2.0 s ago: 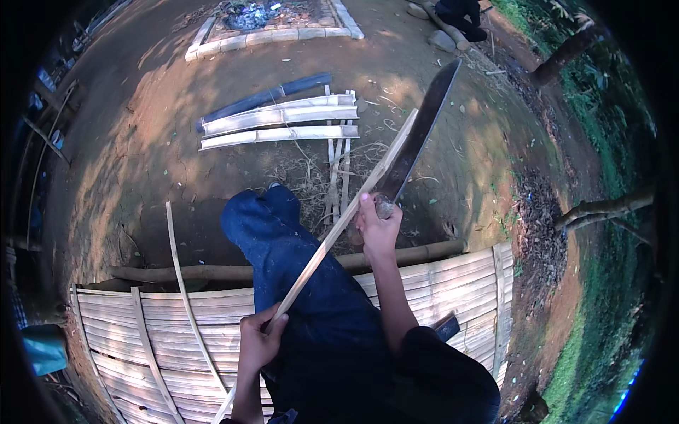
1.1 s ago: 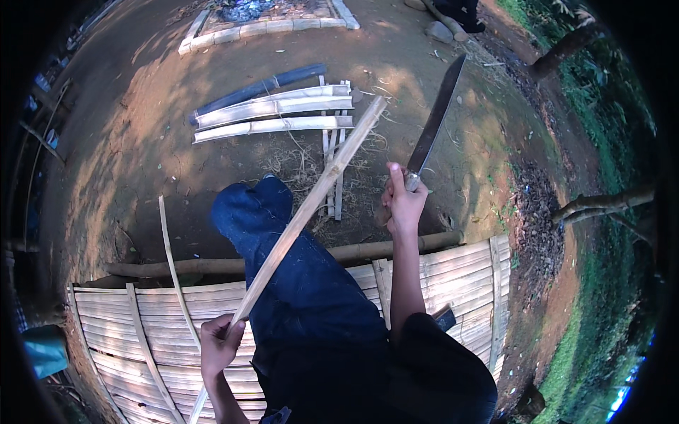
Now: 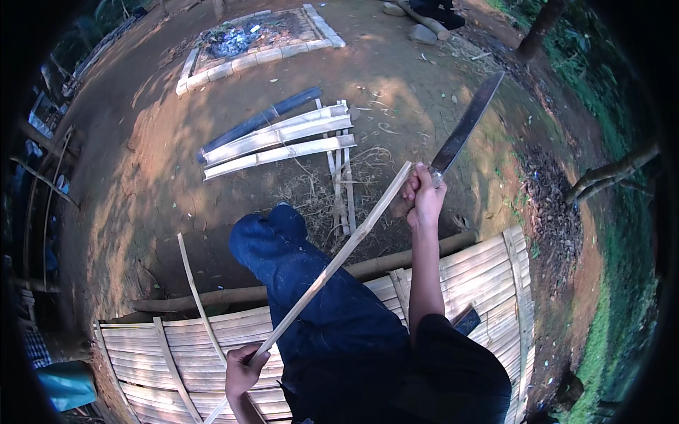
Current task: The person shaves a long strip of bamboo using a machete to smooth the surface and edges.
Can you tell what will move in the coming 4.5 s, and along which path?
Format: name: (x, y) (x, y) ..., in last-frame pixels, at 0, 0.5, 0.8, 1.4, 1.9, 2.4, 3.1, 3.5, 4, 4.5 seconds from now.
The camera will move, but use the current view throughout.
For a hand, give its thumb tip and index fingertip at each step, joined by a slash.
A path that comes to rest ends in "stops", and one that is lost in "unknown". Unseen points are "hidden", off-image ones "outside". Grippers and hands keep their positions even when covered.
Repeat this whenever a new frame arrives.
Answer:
machete: (454, 142) (447, 141) (344, 149) (320, 161) (284, 225) (288, 240) (324, 181) (326, 179) (329, 198) (355, 164)
long bamboo strip: (297, 308) (273, 287) (265, 281) (264, 286) (274, 300) (286, 297) (281, 295) (267, 297) (225, 287) (170, 269)
left hand: (268, 355)/(268, 351) (255, 341)/(261, 354) (256, 323)/(263, 341) (260, 326)/(259, 341) (273, 322)/(267, 332) (284, 318)/(279, 323) (276, 319)/(273, 316) (264, 321)/(261, 322) (238, 293)/(220, 297) (196, 276)/(187, 273)
right hand: (420, 163)/(418, 174) (418, 175)/(426, 191) (364, 212)/(369, 225) (343, 202)/(360, 214) (320, 247)/(341, 242) (332, 260)/(350, 255) (346, 221)/(359, 233) (343, 221)/(356, 227) (351, 251)/(367, 247) (354, 241)/(383, 213)

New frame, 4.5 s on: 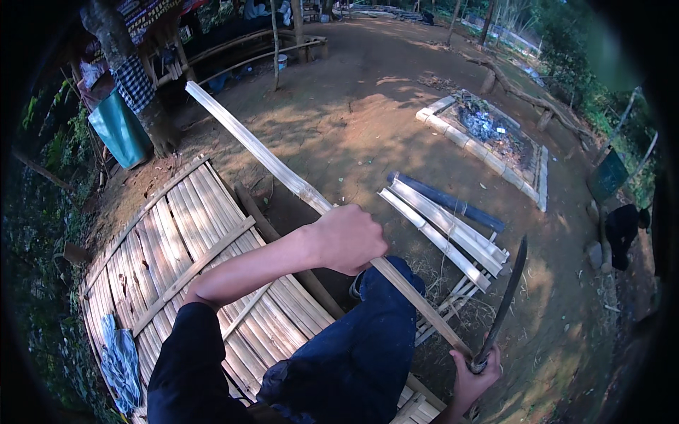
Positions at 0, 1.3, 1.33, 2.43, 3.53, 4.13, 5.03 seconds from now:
machete: (501, 313) (526, 304) (524, 303) (398, 290) (441, 286) (410, 307) (411, 301)
long bamboo strip: (345, 228) (284, 16) (282, 13) (397, 303) (366, 324) (374, 327) (375, 327)
left hand: (361, 257)/(358, 248) outside/(312, 13) outside/(310, 21) (379, 314)/(363, 318) (352, 324)/(333, 338) (368, 321)/(349, 344) (368, 325)/(350, 344)
right hand: (450, 352)/(479, 355) (466, 347)/(468, 344) (465, 346)/(467, 343) (408, 329)/(433, 334) (428, 329)/(425, 343) (402, 345)/(410, 355) (402, 342)/(411, 350)

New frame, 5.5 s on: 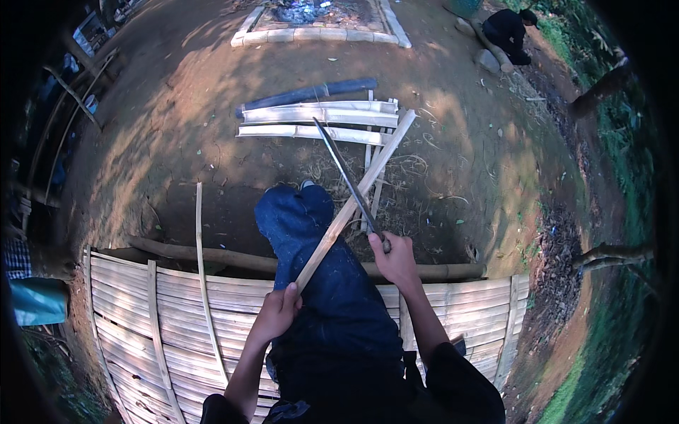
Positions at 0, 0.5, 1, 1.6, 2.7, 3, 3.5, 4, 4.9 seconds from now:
machete: (353, 191) (347, 196) (310, 233) (296, 251) (288, 264) (347, 191) (361, 188) (369, 182) (339, 215)
long bamboo strip: (304, 278) (300, 275) (307, 272) (308, 273) (299, 283) (290, 289) (296, 286) (291, 289) (288, 302)
left hand: (294, 282)/(298, 308) (292, 285)/(292, 300) (300, 280)/(299, 293) (301, 278)/(302, 294) (289, 291)/(290, 312) (283, 297)/(283, 315) (283, 298)/(280, 318) (279, 299)/(278, 321) (276, 315)/(275, 335)
right hand: (365, 240)/(375, 243) (362, 241)/(374, 250) (340, 265)/(362, 264) (331, 281)/(353, 276) (330, 280)/(355, 266) (367, 233)/(379, 243) (383, 225)/(393, 233) (380, 222)/(393, 232) (379, 239)/(396, 238)

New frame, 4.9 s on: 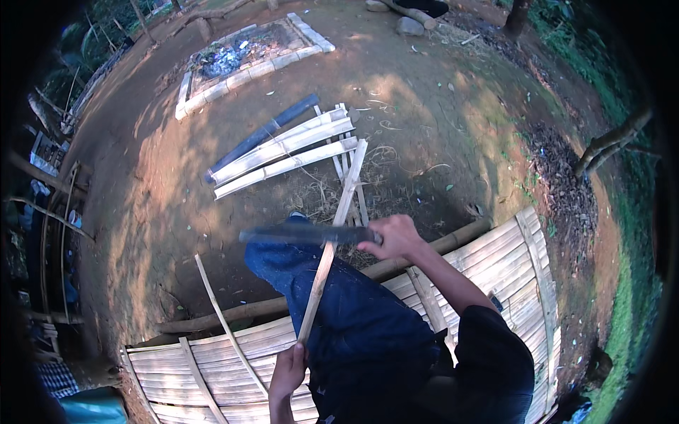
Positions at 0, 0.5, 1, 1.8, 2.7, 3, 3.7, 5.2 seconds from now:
machete: (318, 234) (336, 200) (343, 194) (421, 165) (265, 290) (267, 313) (279, 313) (305, 293)
long bamboo strip: (306, 329) (308, 333) (308, 338) (312, 340) (294, 305) (296, 305) (306, 307) (324, 303)
left hand: (299, 343)/(306, 362) (302, 344)/(308, 363) (304, 348)/(308, 366) (300, 354)/(311, 374) (294, 308)/(303, 311) (299, 311)/(307, 312) (305, 313)/(302, 311) (323, 311)/(320, 313)
right hand: (361, 240)/(380, 233) (374, 220)/(393, 221) (378, 217)/(393, 216) (427, 178)/(428, 201) (315, 305)/(337, 287) (313, 322)/(332, 302) (318, 304)/(337, 280) (347, 299)/(367, 286)

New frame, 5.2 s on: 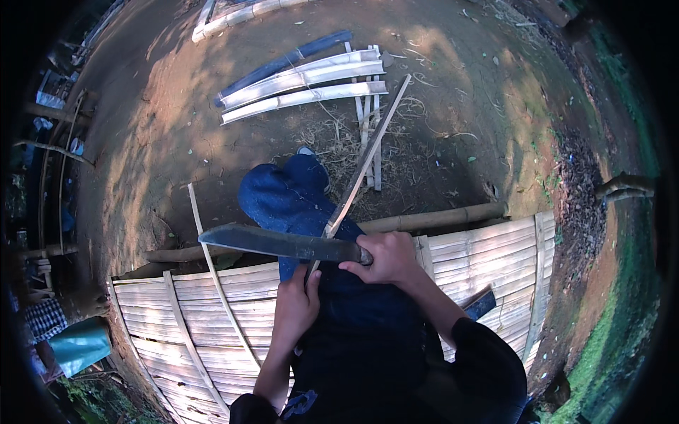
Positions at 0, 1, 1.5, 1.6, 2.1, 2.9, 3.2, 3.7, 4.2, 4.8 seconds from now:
machete: (297, 247) (271, 280) (277, 260) (285, 242) (280, 225) (286, 224) (289, 228) (271, 264) (292, 212) (280, 268)
long bamboo strip: (316, 262) (305, 277) (308, 262) (305, 258) (305, 249) (307, 251) (315, 256) (310, 265) (311, 255) (312, 269)
left hand: (313, 271)/(310, 272) (298, 279)/(309, 291) (297, 271)/(309, 287) (298, 270)/(308, 289) (298, 263)/(307, 285) (302, 263)/(310, 285) (308, 266)/(314, 287) (303, 265)/(311, 286) (304, 265)/(312, 287) (303, 275)/(311, 296)
right hand: (343, 263)/(367, 250) (317, 299)/(342, 283) (329, 269)/(355, 249) (333, 263)/(359, 240) (329, 254)/(358, 235) (333, 261)/(358, 244) (333, 251)/(363, 235) (321, 271)/(350, 251) (341, 240)/(367, 224) (330, 274)/(357, 254)

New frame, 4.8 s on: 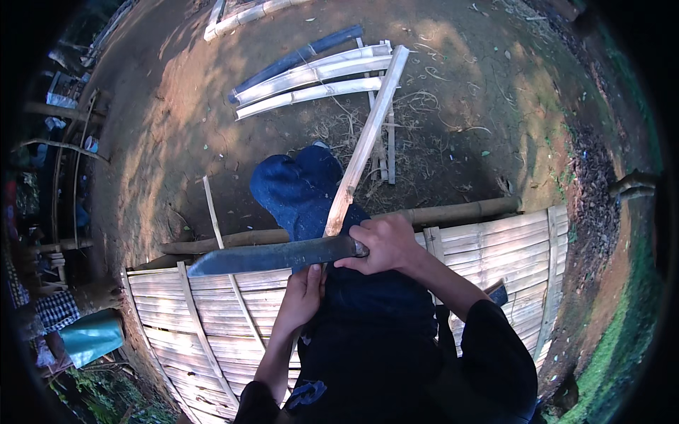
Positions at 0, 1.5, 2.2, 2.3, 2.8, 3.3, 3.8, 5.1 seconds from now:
machete: (291, 254) (321, 212) (301, 223) (298, 224) (275, 242) (280, 202) (328, 128) (308, 236)
long bamboo strip: (323, 257) (313, 260) (306, 255) (304, 252) (288, 257) (278, 255) (286, 261) (307, 257)
left hand: (314, 261)/(321, 283) (310, 260)/(319, 277) (301, 262)/(309, 276) (301, 260)/(308, 276) (284, 267)/(292, 290) (273, 265)/(282, 283) (284, 267)/(287, 283) (305, 267)/(306, 278)
right hand: (340, 261)/(368, 241) (351, 235)/(378, 216) (338, 243)/(362, 227) (338, 243)/(363, 228) (318, 246)/(347, 220) (325, 229)/(356, 211) (353, 178)/(381, 177) (350, 237)/(377, 219)

